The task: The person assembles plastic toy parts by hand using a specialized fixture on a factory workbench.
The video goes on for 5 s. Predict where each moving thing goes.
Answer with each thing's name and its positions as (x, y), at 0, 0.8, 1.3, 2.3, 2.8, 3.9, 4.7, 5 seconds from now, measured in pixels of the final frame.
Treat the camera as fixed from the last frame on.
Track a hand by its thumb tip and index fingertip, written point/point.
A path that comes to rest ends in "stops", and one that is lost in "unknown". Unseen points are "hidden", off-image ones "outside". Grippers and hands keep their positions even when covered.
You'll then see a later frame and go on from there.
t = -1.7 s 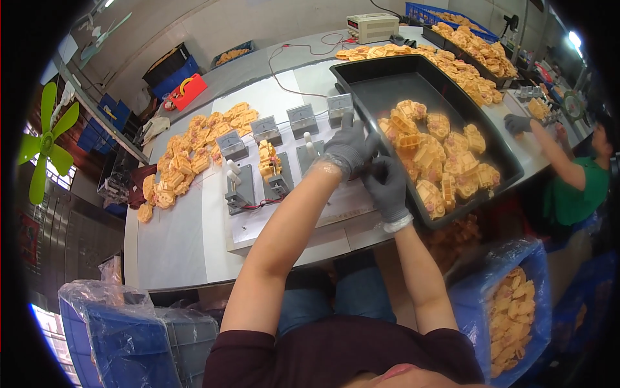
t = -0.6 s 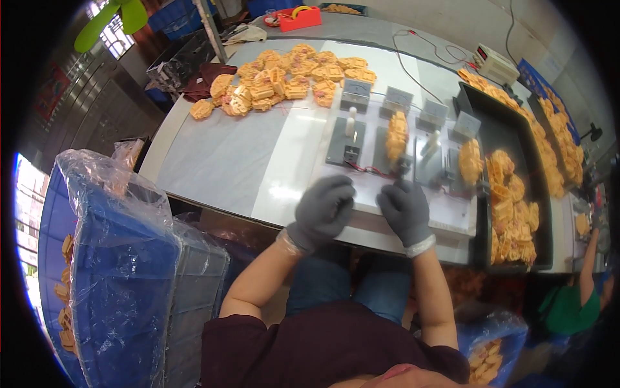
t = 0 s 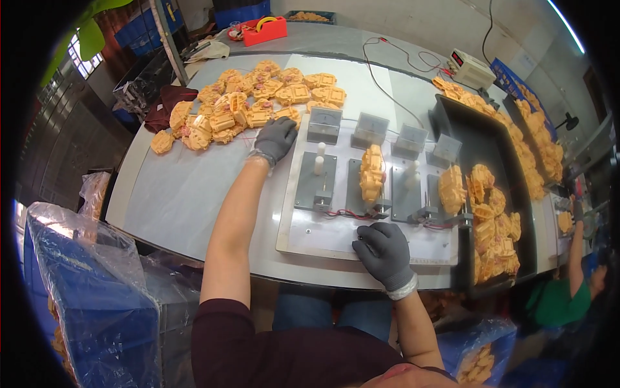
yellow plastic toy gearbox: (287, 116) (232, 205) (234, 211) (338, 227) (300, 237) (348, 237) (365, 153) (383, 153)
left hand: (294, 131)/(293, 125) (231, 214)/(203, 205) (235, 226)/(228, 219) (334, 223)/(341, 196) (335, 213)/(331, 203) (342, 235)/(352, 219) (371, 154)/(360, 134) (392, 166)/(389, 144)
right hand: (360, 244)/(363, 234) (357, 244)/(365, 224) (356, 244)/(367, 224) (353, 242)/(361, 225) (350, 245)/(358, 229) (361, 183)/(374, 156) (444, 216)/(455, 199) (364, 231)/(376, 204)

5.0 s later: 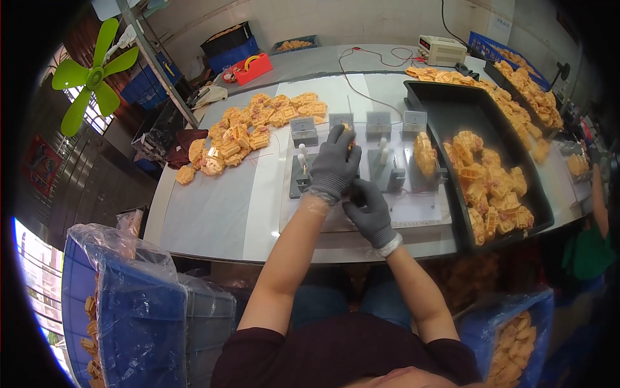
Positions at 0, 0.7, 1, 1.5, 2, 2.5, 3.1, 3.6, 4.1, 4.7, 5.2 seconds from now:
yellow plastic toy gearbox: (348, 139) (342, 156) stops
yellow plastic toy gearbox: hidden hidden hidden (222, 141) (233, 136) (244, 202) (244, 203) (229, 209) (330, 213) (440, 200) (438, 202)
left hand: (356, 147)/(351, 131) (336, 198)/(330, 188) (341, 197)/(334, 189) (279, 156)/(273, 148) (254, 146)/(250, 136) (235, 191)/(239, 179) (250, 200)/(238, 206) (232, 212)/(225, 210) (343, 225)/(328, 195) (439, 219)/(436, 196) (433, 222)/(438, 196)
right hand: (346, 206)/(351, 181) (346, 209)/(350, 200) (432, 200)/(437, 199) (439, 196)/(442, 207) (436, 204)/(439, 205) (440, 201)/(443, 203) (433, 201)/(436, 204) (430, 202)/(434, 204) (429, 206)/(434, 202) (421, 212)/(431, 197) (448, 188)/(448, 184)

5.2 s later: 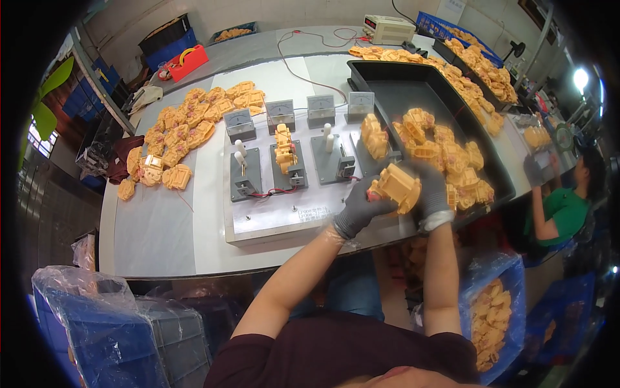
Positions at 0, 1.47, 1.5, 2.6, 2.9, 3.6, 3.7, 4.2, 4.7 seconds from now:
yellow plastic toy gearbox: (395, 188) hidden hidden (375, 137) stops
yellow plastic toy gearbox: (176, 177) (176, 177) (176, 177) (176, 177) (176, 177) (188, 217) (191, 218) (176, 210) (263, 210)
left hand: (392, 210)/(394, 180) (392, 136)/(380, 123) (392, 137)/(378, 124) (274, 220)/(269, 211) (207, 169)/(199, 162) (199, 227)/(184, 212) (202, 228)/(187, 214) (183, 220)/(175, 208) (272, 218)/(256, 186)
right hand: (404, 171)/(404, 166) (380, 176)/(390, 168) (380, 176)/(390, 169) (295, 212)/(298, 208) (297, 212)/(298, 202) (296, 213)/(297, 202) (296, 213)/(297, 201) (294, 215)/(296, 204) (290, 219)/(291, 203)

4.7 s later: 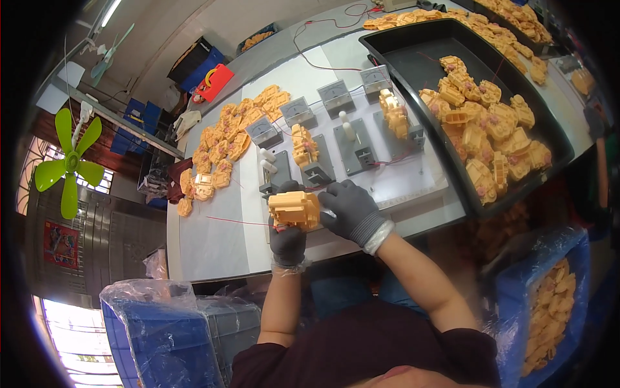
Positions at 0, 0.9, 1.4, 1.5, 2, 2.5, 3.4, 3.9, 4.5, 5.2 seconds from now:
yellow plastic toy gearbox: (304, 146) (304, 146) (301, 124) (320, 93) hidden hidden hidden hidden hidden hidden
yellow plastic toy gearbox: (294, 210) (319, 208) (321, 208) (320, 208) (279, 163) (305, 137) (302, 148) stops
yellow plastic toy gearbox: (222, 174) (222, 174) (222, 174) (222, 174) (222, 174) (222, 174) (222, 174) (222, 174) (226, 175) (242, 223)
left hand: (301, 217)/(285, 189) (327, 217)/(313, 181) (324, 215)/(322, 184) (322, 219)/(322, 182) (281, 169)/(265, 156) (316, 135)/(301, 121) (311, 195)/(309, 184) (315, 193)/(314, 182) (245, 164)/(233, 159) (246, 221)/(238, 219)
right hand: (324, 214)/(323, 199) (335, 197)/(333, 190) (293, 140)/(296, 108) (315, 100)/(324, 69) (465, 84)/(473, 71) (323, 197)/(321, 178) (358, 189)/(359, 182) (421, 160)/(430, 167) (429, 160)/(437, 167) (421, 162)/(429, 167)

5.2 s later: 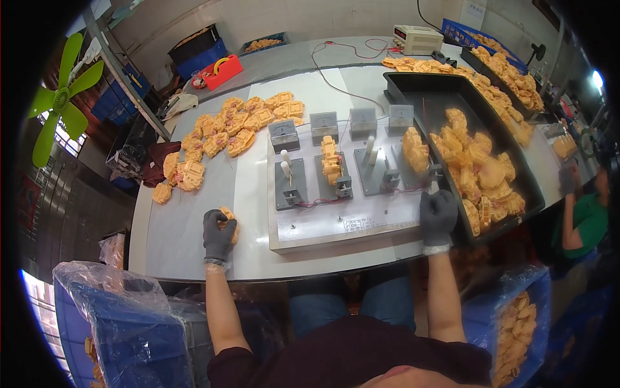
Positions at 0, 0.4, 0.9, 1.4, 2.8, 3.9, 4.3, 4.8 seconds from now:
yellow plastic toy gearbox: (416, 150) (416, 150) (416, 150) (416, 150) (416, 150) (454, 116) hidden hidden
yellow plastic toy gearbox: (228, 224) (217, 235) (225, 233) (222, 233) (361, 238) (441, 216) (433, 185) (423, 166)
left hand: (233, 223)/(224, 219) (222, 234)/(201, 240) (226, 236)/(211, 238) (224, 236)/(210, 239) (365, 243)/(352, 220) (437, 234)/(441, 203) (429, 188)/(412, 159) (435, 150)/(420, 132)
right hand: (425, 196)/(430, 201) (425, 196)/(430, 202) (426, 194)/(431, 202) (424, 195)/(430, 202) (424, 211)/(435, 191) (449, 125)/(458, 106) (448, 172)/(457, 153) (422, 189)/(429, 180)

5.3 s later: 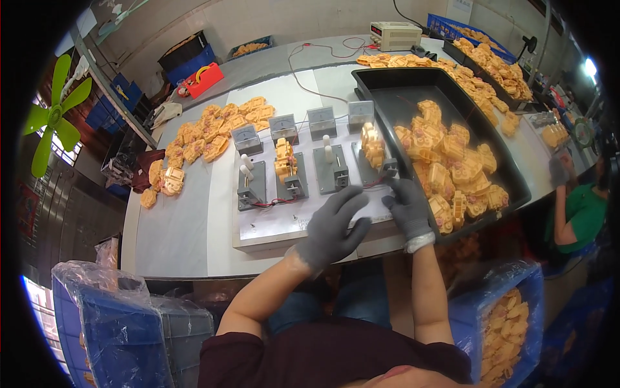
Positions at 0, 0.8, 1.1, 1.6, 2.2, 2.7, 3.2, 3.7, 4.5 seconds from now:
yellow plastic toy gearbox: hidden (248, 103) (248, 103) (248, 103) (248, 103) (248, 103) (241, 102) (234, 137) (210, 149)
left hand: (365, 220)/(363, 196) (271, 241)/(265, 232) (231, 206)/(225, 197) (256, 121)/(252, 110) (245, 129)/(241, 119) (242, 123)/(239, 113) (248, 114)/(243, 102) (238, 145)/(234, 140) (284, 215)/(273, 195)
right hand: (386, 200)/(388, 180) (297, 221)/(300, 218) (301, 218)/(300, 207) (304, 231)/(304, 216) (302, 234)/(302, 216) (300, 237)/(301, 219) (297, 237)/(299, 219) (298, 234)/(299, 217) (294, 231)/(296, 205)

